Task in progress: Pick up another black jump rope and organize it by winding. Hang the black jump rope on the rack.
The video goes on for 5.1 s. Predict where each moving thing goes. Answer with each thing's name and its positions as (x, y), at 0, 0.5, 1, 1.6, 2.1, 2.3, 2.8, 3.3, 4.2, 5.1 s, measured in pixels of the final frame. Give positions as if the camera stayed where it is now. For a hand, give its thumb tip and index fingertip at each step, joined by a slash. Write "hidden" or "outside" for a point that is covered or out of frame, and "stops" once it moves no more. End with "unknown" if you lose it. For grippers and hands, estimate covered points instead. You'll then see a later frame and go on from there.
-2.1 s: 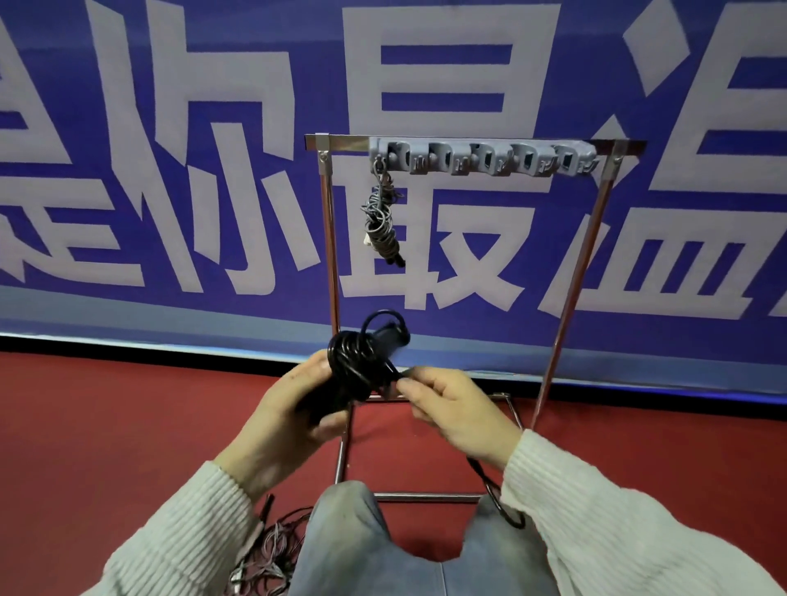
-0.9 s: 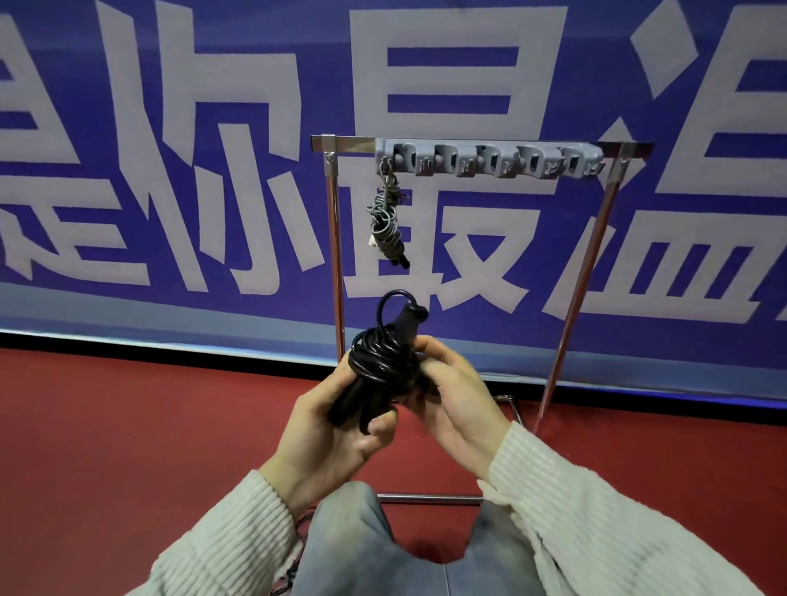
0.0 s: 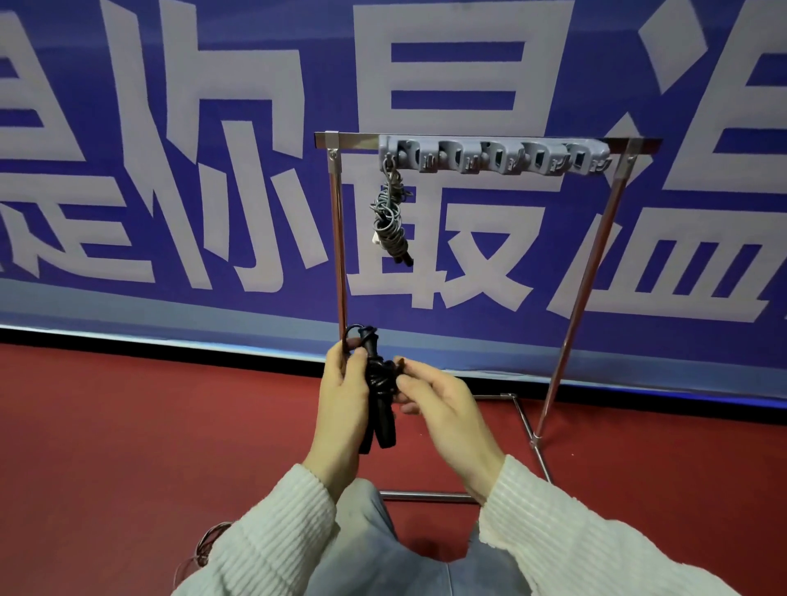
black jump rope: (380, 387) (383, 396) (386, 387) (419, 244) (423, 193) (427, 191) (437, 214) (424, 211) (435, 232) (428, 259)
left hand: (364, 350)/(377, 344) (382, 354)/(405, 363) (385, 345)/(408, 351) (427, 211)/(433, 203) (434, 152)/(437, 163) (430, 155)/(434, 164) (429, 171)/(420, 162) (416, 202)/(414, 195) (421, 212)/(433, 219) (429, 244)/(432, 240)
right hand: (397, 377)/(382, 365) (405, 363)/(399, 366) (403, 346)/(398, 350) (432, 196)/(425, 200) (438, 151)/(444, 149) (439, 160)/(440, 155) (436, 174)/(435, 168) (445, 190)/(440, 184) (441, 210)/(437, 209) (408, 213)/(418, 228)

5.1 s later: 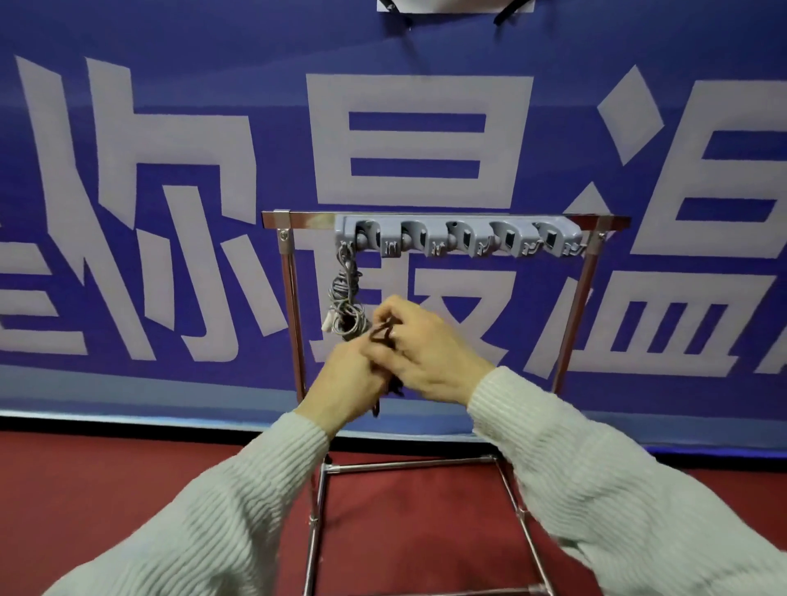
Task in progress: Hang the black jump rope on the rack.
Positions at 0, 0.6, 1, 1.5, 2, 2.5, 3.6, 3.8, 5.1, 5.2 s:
black jump rope: (391, 381) (396, 394) (386, 379) (399, 394) (380, 410) (377, 408) (379, 407) (373, 410) (398, 301) (398, 298)
left hand: (392, 357)/(396, 348) (400, 357)/(411, 367) (377, 339)/(394, 322) (392, 376)/(406, 374) (405, 409)/(405, 401) (404, 411)/(386, 406) (397, 402)/(394, 401) (400, 400)/(387, 409) (384, 238)/(389, 247) (385, 235)/(389, 242)
right hand: (363, 338)/(377, 347) (381, 326)/(383, 353) (405, 352)/(394, 352) (405, 379)/(401, 367) (408, 402)/(402, 391) (397, 395)/(409, 395) (388, 385)/(397, 398) (390, 383)/(390, 402) (397, 241)/(401, 238) (398, 239)/(402, 237)

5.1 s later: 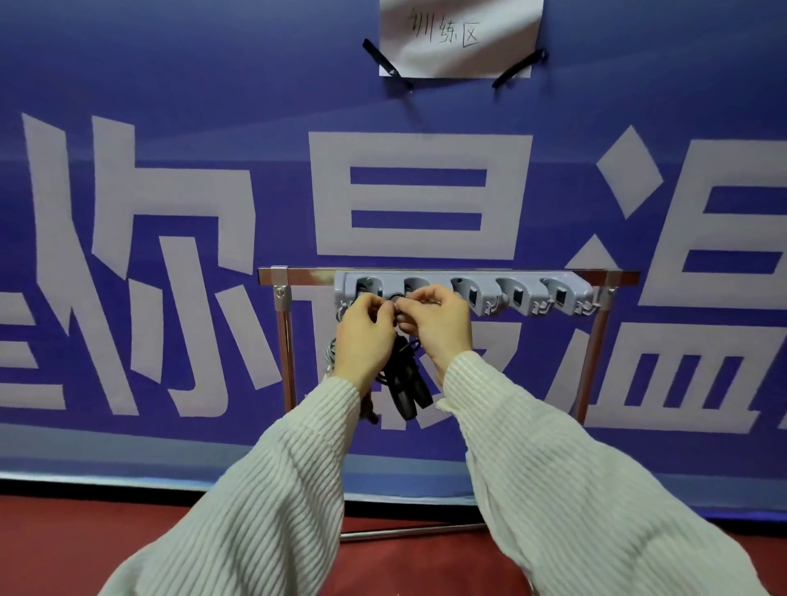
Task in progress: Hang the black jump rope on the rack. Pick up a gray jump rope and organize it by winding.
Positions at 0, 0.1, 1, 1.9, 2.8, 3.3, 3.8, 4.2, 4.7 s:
black jump rope: (402, 369) (401, 365) (396, 346) (389, 363) stops
left hand: (386, 300)/(392, 309) (388, 296)/(392, 303) (387, 328)/(377, 302) (219, 569)/(226, 574) outside outside outside outside outside
right hand: (401, 303)/(405, 300) (401, 300)/(405, 298) (408, 328)/(406, 320) (252, 568)/(247, 580) outside outside outside outside (170, 463)/(146, 515)

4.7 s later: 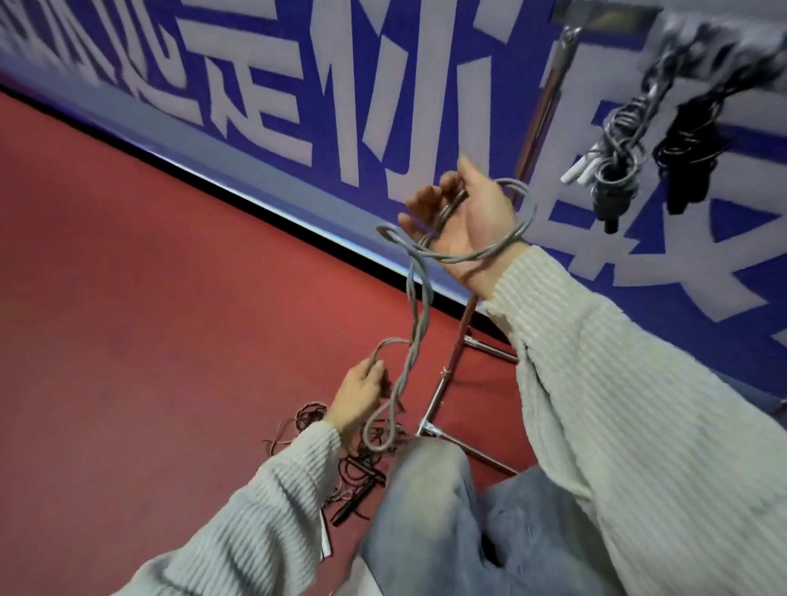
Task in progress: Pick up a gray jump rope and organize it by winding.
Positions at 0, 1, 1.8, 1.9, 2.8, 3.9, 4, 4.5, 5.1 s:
gray jump rope with black handles: (416, 307) (433, 262) (459, 301) (468, 323) (514, 301) (478, 302) (465, 309) (468, 272) (491, 361)
left hand: (385, 368)/(388, 383) (435, 52)/(452, 62) (357, 287)/(371, 262) (359, 267)/(369, 234) (526, 320)/(498, 279) (495, 298)/(519, 298) (484, 306)/(499, 314) (460, 218)/(504, 271) (485, 397)/(488, 368)
right hand: (463, 161)/(449, 188) (401, 385)/(410, 317) (479, 244)/(489, 253) (479, 244)/(490, 250) (544, 242)/(565, 227) (489, 285)/(465, 273) (473, 310)/(457, 293) (481, 322)/(479, 327) (525, 257)/(518, 278)

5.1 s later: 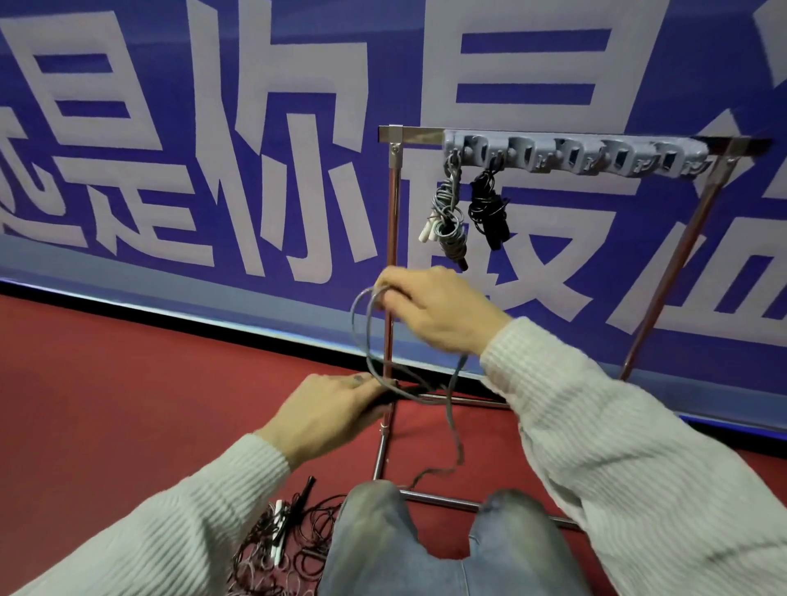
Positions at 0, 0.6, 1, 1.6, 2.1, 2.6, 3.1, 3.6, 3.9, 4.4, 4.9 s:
gray jump rope with black handles: (387, 375) (371, 379) (350, 324) (372, 377) (335, 325) (399, 395) (327, 338) (428, 436) (363, 348) (382, 394) (319, 330)
left hand: (390, 405)/(390, 385) (370, 369)/(374, 354) (332, 323)/(328, 336) (353, 367)/(360, 377) (319, 332)/(333, 336) (377, 391)/(389, 387) (310, 346)/(315, 353) (404, 428)/(414, 419) (348, 351)/(361, 356) (369, 396)/(373, 394) (311, 342)/(313, 341)
right hand: (379, 289)/(381, 305) (366, 364)/(384, 375) (388, 375)/(387, 390) (374, 412)/(386, 412) (393, 400)/(395, 434) (394, 370)/(398, 383) (388, 387)/(399, 416) (411, 348)/(419, 370) (380, 398)/(383, 439) (393, 385)/(401, 402) (398, 393)/(381, 410)

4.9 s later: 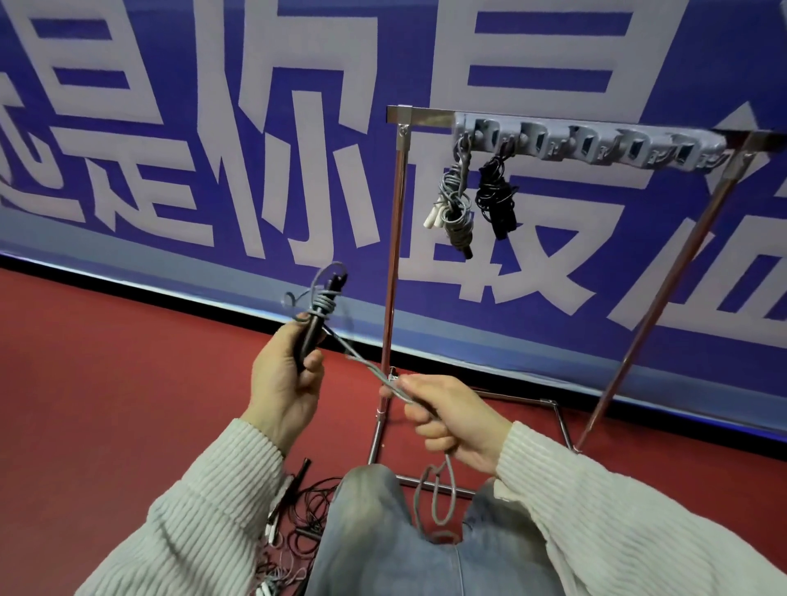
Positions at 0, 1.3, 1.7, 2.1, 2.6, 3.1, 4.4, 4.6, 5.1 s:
gray jump rope with black handles: (321, 312) (384, 413) (336, 328) (343, 343) (383, 373) (341, 335) (405, 435) (359, 355) (376, 346)
left hand: (313, 324)/(315, 324) (373, 402)/(372, 403) (323, 338)/(325, 341) (329, 348)/(331, 351) (377, 369)/(373, 371) (330, 347)/(330, 343) (381, 419)/(378, 416) (352, 359)/(349, 359) (355, 355)/(369, 348)
right hand: (399, 378)/(381, 395) (387, 396)/(398, 408) (387, 388)/(384, 388) (377, 412)/(393, 427) (393, 384)/(400, 410) (394, 407)/(387, 421) (414, 358)/(403, 361) (389, 393)/(377, 399) (382, 392)/(392, 415)

